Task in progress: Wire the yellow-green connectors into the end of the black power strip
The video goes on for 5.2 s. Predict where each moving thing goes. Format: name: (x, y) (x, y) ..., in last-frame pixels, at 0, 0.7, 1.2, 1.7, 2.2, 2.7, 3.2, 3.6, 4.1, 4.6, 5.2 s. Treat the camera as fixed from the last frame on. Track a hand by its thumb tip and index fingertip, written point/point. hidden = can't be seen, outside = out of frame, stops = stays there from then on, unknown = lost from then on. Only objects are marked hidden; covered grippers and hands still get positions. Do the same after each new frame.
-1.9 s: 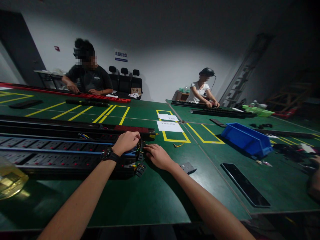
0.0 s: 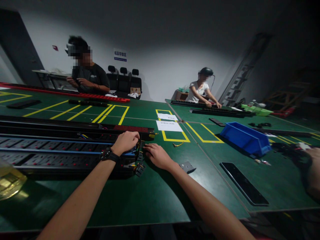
short yellow-green wire: (178, 145) (178, 145) (178, 145) (178, 145) (178, 145) (178, 145) (178, 145) (178, 145) hidden hidden (156, 135)
right hand: (146, 153)/(142, 148) (147, 153)/(142, 148) (147, 153)/(142, 149) (147, 153)/(142, 149) (147, 153)/(142, 149) (147, 154)/(142, 149) (147, 154)/(143, 149) (147, 153)/(142, 149) (162, 143)/(158, 138) (175, 145)/(171, 146) (160, 137)/(159, 138)

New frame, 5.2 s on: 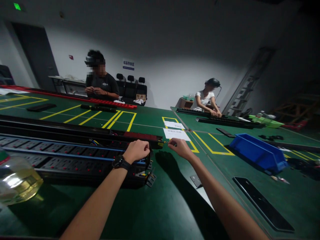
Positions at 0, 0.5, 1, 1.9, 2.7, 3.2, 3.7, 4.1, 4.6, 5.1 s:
dark flat end plate: (196, 181) (196, 181) (196, 181) (200, 168) (199, 175) (191, 167) (176, 159) (176, 159) (184, 162) (182, 159)
right hand: (170, 145)/(168, 146) (168, 144)/(167, 144) (168, 143)/(166, 143) (197, 171)/(198, 171) (202, 182)/(199, 177) (191, 168)/(192, 169) (182, 159)/(179, 160) (182, 160)/(180, 162) (187, 166)/(186, 167) (186, 162)/(185, 166)

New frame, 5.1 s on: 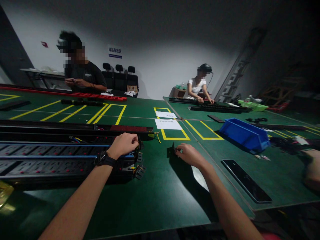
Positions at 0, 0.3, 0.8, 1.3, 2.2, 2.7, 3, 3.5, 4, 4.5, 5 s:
dark flat end plate: (174, 149) (173, 148) (166, 134) (161, 131) (160, 132) (160, 133) (159, 133) (158, 134) stops
black terminal connector block: (140, 173) (140, 173) (140, 173) (140, 173) (140, 173) (140, 173) (140, 173) (140, 173) (140, 173) (142, 164) (154, 162)
right hand: (176, 152)/(176, 155) (171, 152)/(176, 154) (167, 138)/(167, 138) (162, 134)/(163, 136) (161, 135)/(161, 137) (160, 137)/(160, 132) (157, 134)/(158, 131) (157, 136)/(156, 135) (160, 138)/(162, 133) (143, 160)/(141, 159) (149, 159)/(152, 162)

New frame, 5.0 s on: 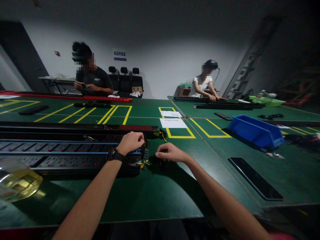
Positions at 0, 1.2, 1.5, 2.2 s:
black terminal connector block: (160, 158) (166, 150) (169, 150) (169, 150)
right hand: (155, 156)/(158, 158) (157, 152)/(157, 151) (150, 167)/(143, 161) (142, 167)/(137, 166)

